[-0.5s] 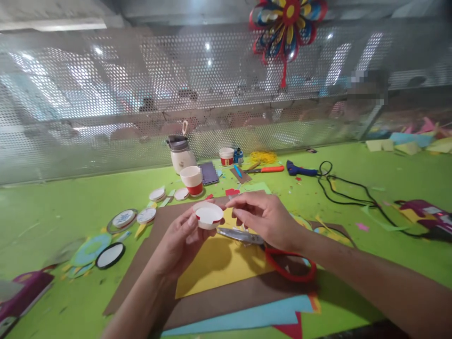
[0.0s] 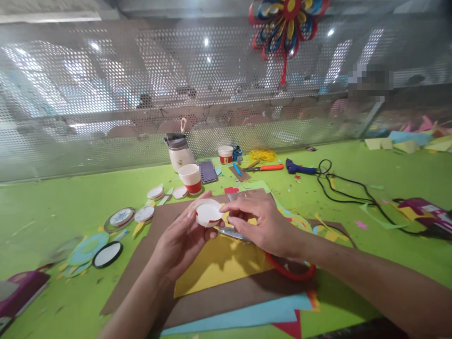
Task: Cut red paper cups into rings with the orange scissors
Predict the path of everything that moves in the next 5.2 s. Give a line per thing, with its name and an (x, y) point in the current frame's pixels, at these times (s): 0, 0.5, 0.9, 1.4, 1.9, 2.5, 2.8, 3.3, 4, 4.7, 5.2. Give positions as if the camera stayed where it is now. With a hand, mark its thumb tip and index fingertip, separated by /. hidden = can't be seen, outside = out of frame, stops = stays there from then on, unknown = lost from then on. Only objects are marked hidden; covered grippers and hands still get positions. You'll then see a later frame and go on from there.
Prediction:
white paper cup base with red trim: (209, 213) (208, 215) (210, 214) (211, 209) (212, 210) (214, 214) (215, 212) (212, 211) (173, 199) (174, 198) (185, 201)
large orange-handled scissors: (268, 254) (268, 254) (268, 254) (268, 254) (268, 254) (268, 254) (268, 254) (268, 254) (268, 254) (261, 247) (257, 219)
left hand: (199, 209)/(210, 195) (198, 207)/(212, 204) (199, 207)/(214, 202) (205, 212)/(207, 195) (206, 211)/(210, 196) (205, 210)/(217, 202) (206, 211)/(213, 199) (206, 211)/(209, 199) (165, 200)/(164, 190) (160, 200)/(165, 187) (173, 201)/(180, 193)
right hand: (231, 219)/(218, 216) (226, 226)/(215, 224) (230, 215)/(220, 214) (231, 215)/(221, 214) (227, 220)/(216, 217) (226, 218)/(212, 212) (230, 212)/(219, 213) (229, 215)/(218, 213) (276, 250)/(256, 233) (274, 249)/(267, 248) (264, 228)/(246, 209)

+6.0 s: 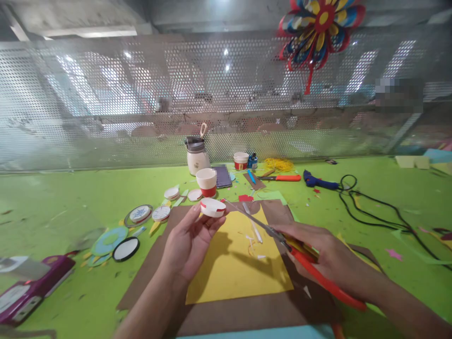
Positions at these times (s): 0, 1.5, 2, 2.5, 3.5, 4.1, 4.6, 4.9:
white paper cup base with red trim: (213, 207) (217, 209) (214, 207) (210, 206) (209, 206) (223, 214) (228, 219) (229, 219)
left hand: (203, 206)/(211, 197) (208, 208)/(212, 197) (204, 205)/(216, 201) (199, 205)/(206, 199) (198, 205)/(206, 196) (213, 209)/(227, 205) (219, 212)/(237, 212) (221, 213)/(236, 212)
right hand: (296, 258)/(268, 232) (296, 260)/(269, 231) (295, 256)/(268, 232) (290, 260)/(264, 230) (291, 251)/(270, 227) (303, 256)/(274, 230) (301, 258)/(273, 237) (306, 259)/(276, 235)

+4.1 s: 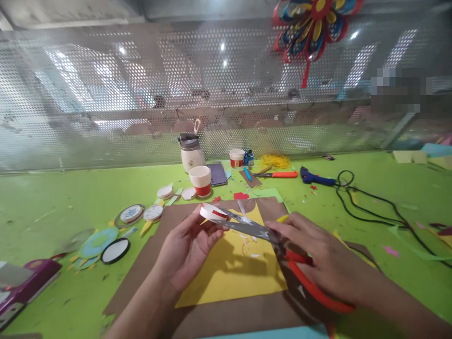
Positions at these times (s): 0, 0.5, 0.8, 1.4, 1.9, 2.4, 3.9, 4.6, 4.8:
white paper cup base with red trim: (214, 214) (219, 219) (220, 220) (222, 220) (222, 221) (221, 222) (222, 221) (211, 209) (210, 209)
large orange-handled scissors: (278, 243) (282, 251) (284, 251) (285, 253) (285, 255) (287, 257) (290, 258) (287, 228) (286, 229)
left hand: (204, 209)/(218, 204) (210, 212)/(228, 211) (212, 213)/(227, 212) (212, 215)/(229, 213) (213, 216)/(226, 214) (213, 219)/(227, 212) (215, 218)/(226, 215) (199, 210)/(205, 201) (204, 211)/(205, 199)
right hand: (297, 256)/(267, 230) (296, 259)/(266, 237) (300, 259)/(269, 235) (302, 259)/(269, 234) (305, 264)/(270, 237) (308, 265)/(271, 238) (307, 263)/(273, 241) (300, 236)/(275, 214) (297, 239)/(272, 216)

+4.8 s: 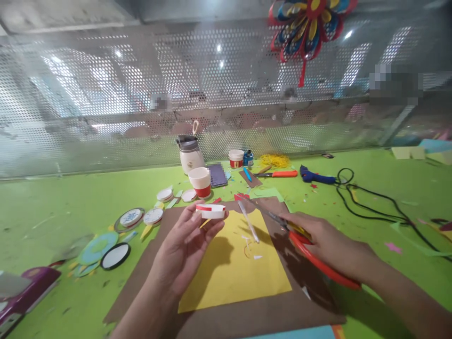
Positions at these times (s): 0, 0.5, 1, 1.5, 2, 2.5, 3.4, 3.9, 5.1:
white paper cup base with red trim: (210, 211) (209, 212) (201, 208) (209, 214) (216, 242) (238, 261) (185, 204) (165, 216) (181, 208)
large orange-handled scissors: (288, 229) (286, 229) (280, 220) (280, 230) stops
left hand: (204, 213)/(205, 201) (205, 215)/(206, 200) (191, 208)/(199, 200) (197, 220)/(203, 201) (188, 249)/(214, 220) (248, 280)/(253, 242) (193, 213)/(190, 201) (173, 221)/(171, 201) (190, 199)/(190, 193)
right hand: (299, 239)/(273, 216) (294, 236)/(274, 216) (286, 225)/(282, 214) (270, 229)/(257, 214) (227, 279)/(235, 266) (260, 274)/(248, 259) (277, 215)/(274, 206) (279, 211)/(276, 204) unknown

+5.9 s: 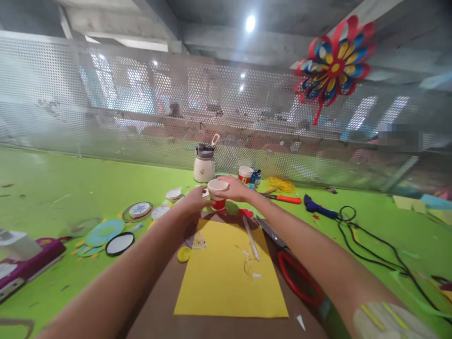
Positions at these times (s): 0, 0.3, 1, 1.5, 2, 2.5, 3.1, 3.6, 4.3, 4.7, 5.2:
large orange-handled scissors: (284, 249) (284, 249) (284, 249) (284, 249) (284, 249) (284, 249) (284, 249) (288, 249) (291, 240) (308, 245) (312, 267)
red and white paper cup: (218, 189) (217, 185) (271, 160) (287, 196) (278, 210) (256, 227) (230, 217) (240, 232) (217, 215) (217, 217) (229, 212)
stack of red and white paper cups: (218, 200) (216, 198) (216, 193) (215, 190) stops
left hand: (215, 195)/(213, 189) (223, 192)/(219, 185) (219, 187)/(216, 181) (218, 186)/(214, 181) (216, 179)/(213, 175) (248, 212)/(247, 210) (225, 209)/(234, 213) (235, 220)/(243, 225) (213, 202)/(217, 203) (214, 216)/(216, 207) (225, 225)/(226, 207)
right hand: (216, 189)/(215, 181) (215, 189)/(214, 182) (278, 157)/(279, 153) (297, 189)/(292, 187) (286, 198)/(281, 197) (263, 212)/(259, 211) (280, 235)/(281, 235) (278, 239)/(271, 232) (294, 247)/(291, 240) (306, 260)/(293, 233) (322, 297)/(300, 260)

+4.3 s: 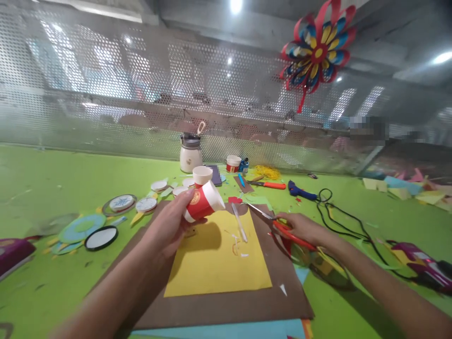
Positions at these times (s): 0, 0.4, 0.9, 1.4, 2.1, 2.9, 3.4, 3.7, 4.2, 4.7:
large orange-handled scissors: (275, 222) (289, 224) (292, 242) (295, 258) (284, 254) (281, 250) (279, 252) (281, 254) stops
red and white paper cup: (203, 202) (204, 204) (214, 200) (225, 220) (214, 208) (218, 209) (219, 213) (221, 214) stops
left hand: (198, 190)/(203, 191) (200, 204)/(202, 196) (211, 211)/(212, 195) (214, 228)/(221, 198) (207, 207)/(208, 188) (210, 210)/(211, 184) (210, 216)/(210, 186) (213, 217)/(213, 189) (215, 217)/(216, 190) (215, 219)/(218, 191)
right hand: (278, 229)/(275, 222) (288, 237)/(276, 216) (300, 267)/(282, 239) (298, 284)/(273, 248) (284, 281)/(266, 257) (287, 266)/(263, 255) (284, 280)/(263, 252) (280, 276)/(271, 266) (283, 271)/(266, 261) (284, 269)/(269, 269)

